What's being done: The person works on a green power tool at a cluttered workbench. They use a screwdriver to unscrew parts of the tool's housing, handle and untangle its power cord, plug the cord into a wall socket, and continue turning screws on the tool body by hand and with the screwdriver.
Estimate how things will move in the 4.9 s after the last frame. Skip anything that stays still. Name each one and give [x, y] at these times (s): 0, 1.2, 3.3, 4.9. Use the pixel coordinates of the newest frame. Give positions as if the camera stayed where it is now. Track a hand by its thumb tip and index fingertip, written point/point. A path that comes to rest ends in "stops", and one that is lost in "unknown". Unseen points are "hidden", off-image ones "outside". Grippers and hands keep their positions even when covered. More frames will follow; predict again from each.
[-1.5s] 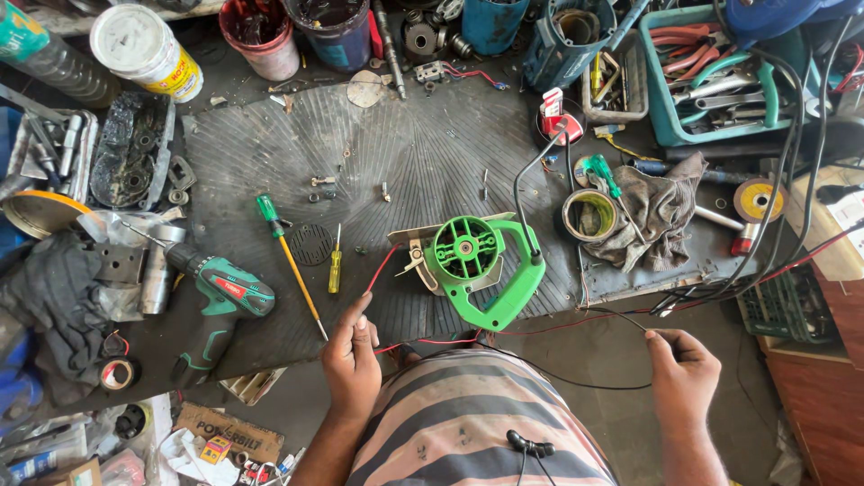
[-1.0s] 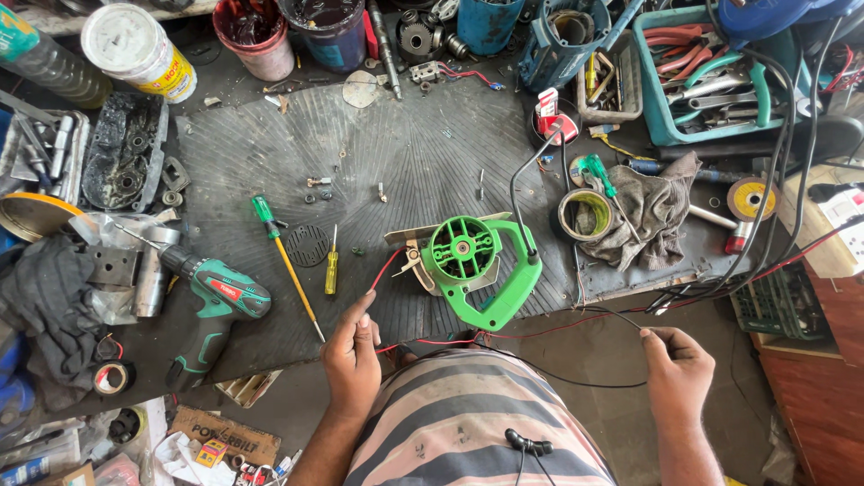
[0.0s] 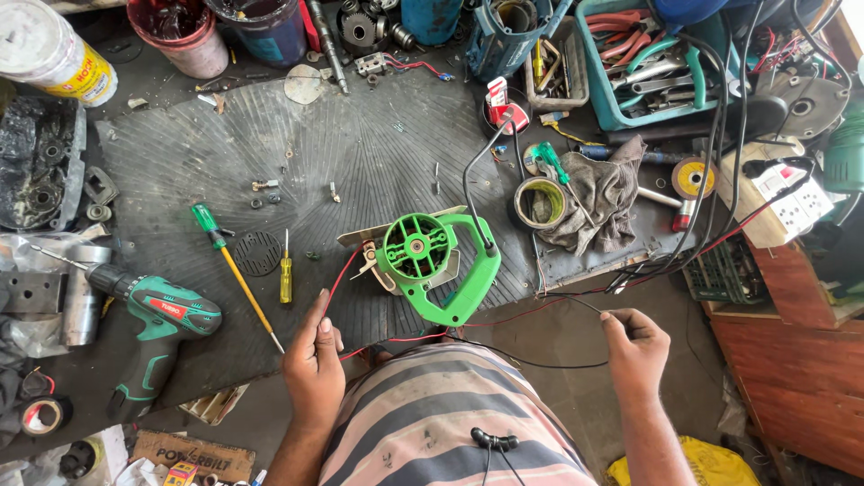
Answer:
red test lead wire: [328, 297] [293, 311] [353, 341] outside
thin black test lead wire: [598, 312] [602, 317] [748, 273] hidden
left hand: [327, 322]/[324, 292] [292, 334]/[296, 319] [407, 367]/[409, 356] unknown
right hand: [605, 311]/[602, 316] [614, 321]/[610, 323] [793, 200]/[826, 186] [331, 441]/[337, 429]

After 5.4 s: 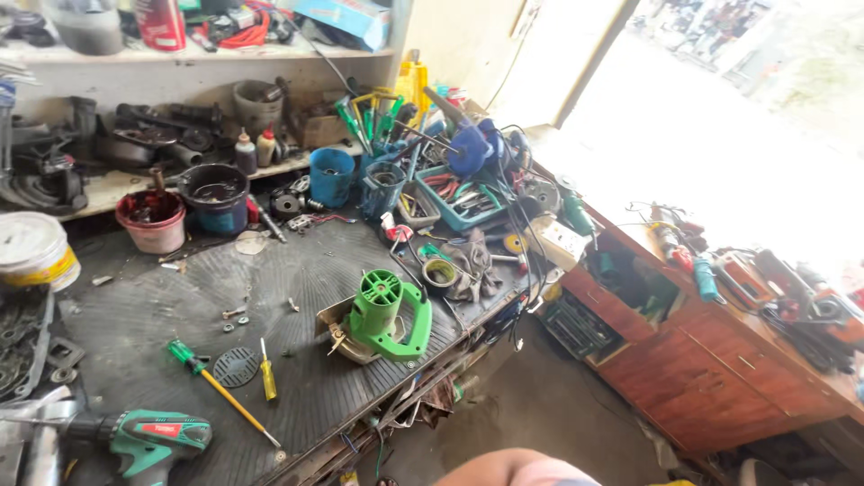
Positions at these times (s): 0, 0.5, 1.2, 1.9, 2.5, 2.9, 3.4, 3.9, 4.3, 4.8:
long screwdriver with green handle and yellow shaft: [223, 393] [223, 393] [223, 393] [214, 376] [397, 378] [411, 361] [221, 354] [96, 380] [62, 404] [69, 424]

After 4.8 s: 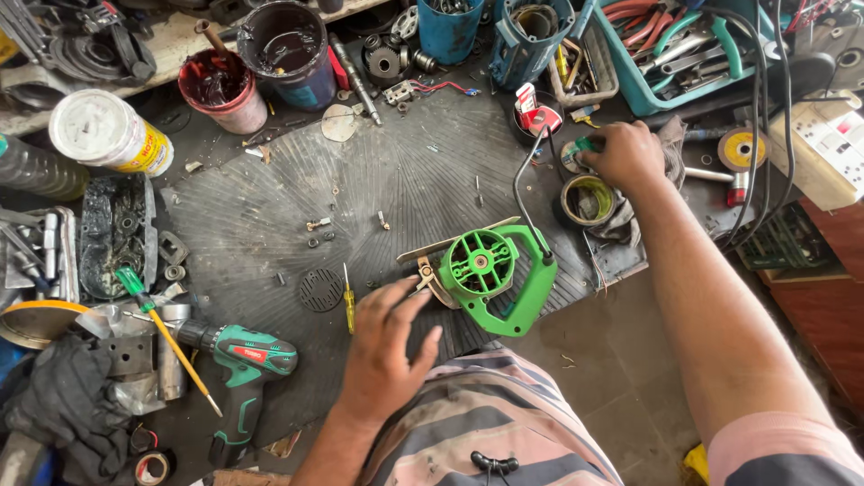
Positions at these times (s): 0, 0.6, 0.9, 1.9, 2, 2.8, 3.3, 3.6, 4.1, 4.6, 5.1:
green power saw: [489, 274] [516, 268] [524, 270] [525, 264] [524, 265] [516, 264] [518, 259] [517, 257] [518, 246] [544, 245] [576, 231]
green-handled screwdriver with steel shaft: [589, 146] [663, 236] [549, 250] [610, 227] [655, 235] [582, 243] [594, 225] [577, 237] [580, 235] [591, 223] [573, 247]
black power cord: [522, 169] [522, 169] [522, 169] [610, 177] [600, 153] stops
left hand: [434, 333]/[423, 294] [530, 255]/[530, 224] [539, 253]/[540, 217] [529, 269]/[536, 232] [527, 274]/[536, 234] [516, 293]/[503, 230] [515, 294]/[499, 226] [518, 294]/[501, 225] [520, 286]/[500, 211] [517, 230]/[514, 180] [554, 229]/[564, 183]
right hand: [573, 151]/[587, 132] [665, 231]/[652, 242] [543, 259]/[546, 229] [598, 225]/[604, 232] [648, 238]/[654, 239] [637, 199]/[629, 232] [678, 173]/[663, 213] [643, 178]/[633, 216] [616, 193]/[600, 215] [632, 200]/[617, 225] [625, 199]/[604, 234]

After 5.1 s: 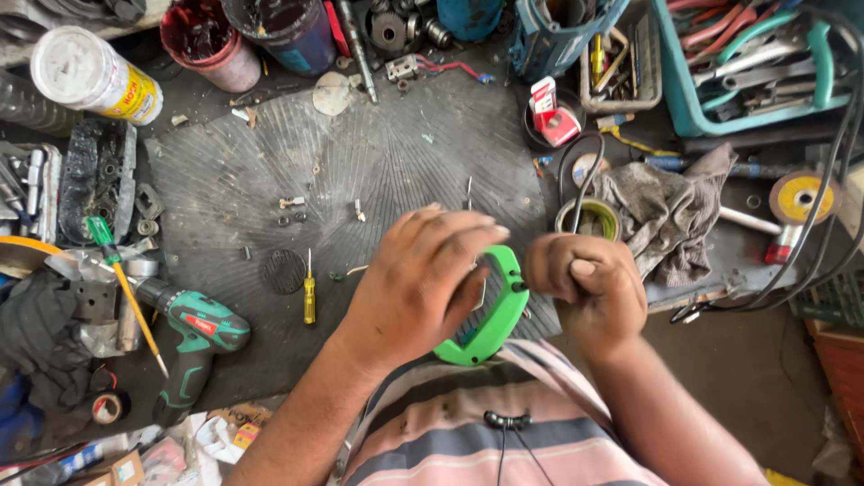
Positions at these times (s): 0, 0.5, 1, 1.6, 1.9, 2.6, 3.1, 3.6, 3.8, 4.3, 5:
green power saw: [486, 302] [454, 307] stops
green-handled screwdriver with steel shaft: [547, 281] [544, 282] [541, 282] [531, 276] [542, 281] [542, 280] [528, 270] [515, 260] [453, 247] [235, 299] [235, 284]
black power cord: [582, 193] [582, 193] [561, 188] [565, 176] [566, 180] [558, 177] [561, 175] [554, 185] [555, 186] [551, 193] [477, 179]
left hand: [489, 278]/[502, 231] [566, 304]/[574, 268] [579, 314]/[582, 260] [573, 314]/[569, 254] [563, 326]/[559, 256] [569, 309]/[569, 258] [572, 309]/[595, 251] [532, 281]/[531, 219] [473, 259]/[437, 209] [220, 301]/[153, 277] [273, 273]/[253, 251]
right hand: [591, 255]/[565, 286] [559, 293]/[559, 257] [525, 281]/[541, 257] [523, 274]/[536, 254] [519, 278]/[541, 258] [526, 280]/[529, 265] [540, 277]/[535, 262] [531, 283]/[527, 267] [530, 280]/[519, 266] [527, 274]/[515, 261] [498, 203]/[498, 198]

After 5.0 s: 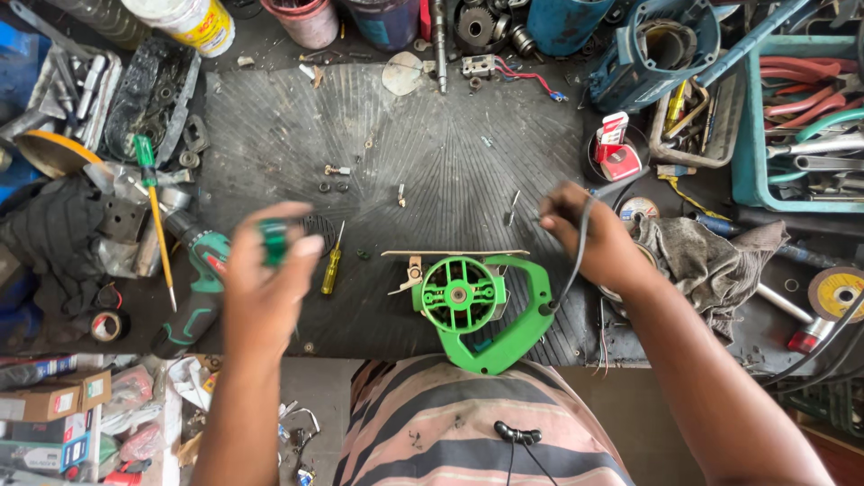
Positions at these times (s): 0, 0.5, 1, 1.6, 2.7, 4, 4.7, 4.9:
green-handled screwdriver with steel shaft: [274, 243] [450, 199] [308, 142] [464, 421] [471, 457] [473, 403] [479, 417] [481, 420]
left hand: [314, 242]/[298, 214] [475, 219]/[460, 210] [343, 147]/[333, 111] [470, 418]/[490, 418] [449, 454]/[490, 469] [460, 317]/[479, 306] [467, 460]/[512, 432] [512, 452]/[495, 407]
right hand: [542, 227]/[543, 221] [481, 217]/[481, 208] [605, 297]/[623, 264] [482, 390]/[486, 361] outside/[528, 450] [458, 410]/[463, 408] [483, 413]/[467, 385] [479, 432]/[476, 386]

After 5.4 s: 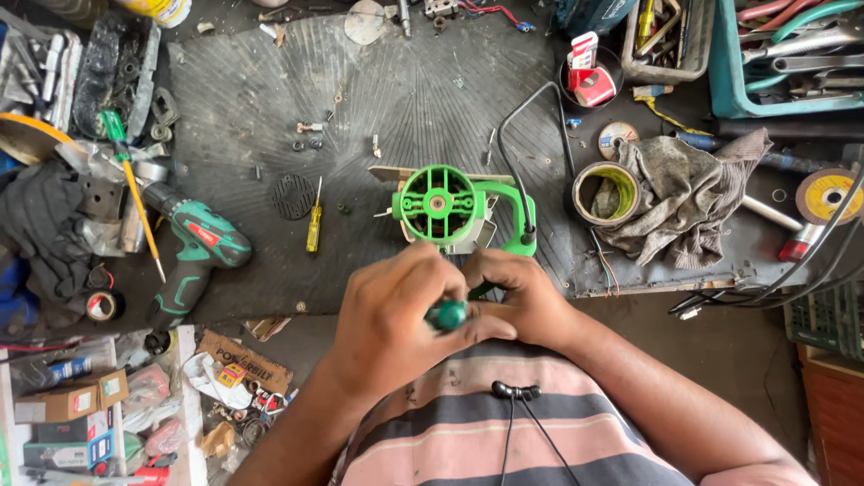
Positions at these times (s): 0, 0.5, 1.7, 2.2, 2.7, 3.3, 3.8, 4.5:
green-handled screwdriver with steel shaft: [448, 315] [477, 301] [398, 277] [433, 301] [445, 312] [445, 316] [429, 305] [412, 267]
left hand: [496, 343]/[469, 286] [474, 303]/[471, 284] [438, 290]/[437, 280] [457, 300]/[461, 286] [451, 310]/[473, 291] [454, 306]/[466, 291] [457, 297]/[446, 289] [415, 281]/[420, 274]
right hand: [466, 315]/[471, 296] [471, 305]/[469, 284] [466, 309]/[463, 280] [471, 307]/[466, 283] [472, 307]/[469, 285] [473, 309]/[466, 288] [469, 307]/[465, 287] [455, 302]/[459, 276]

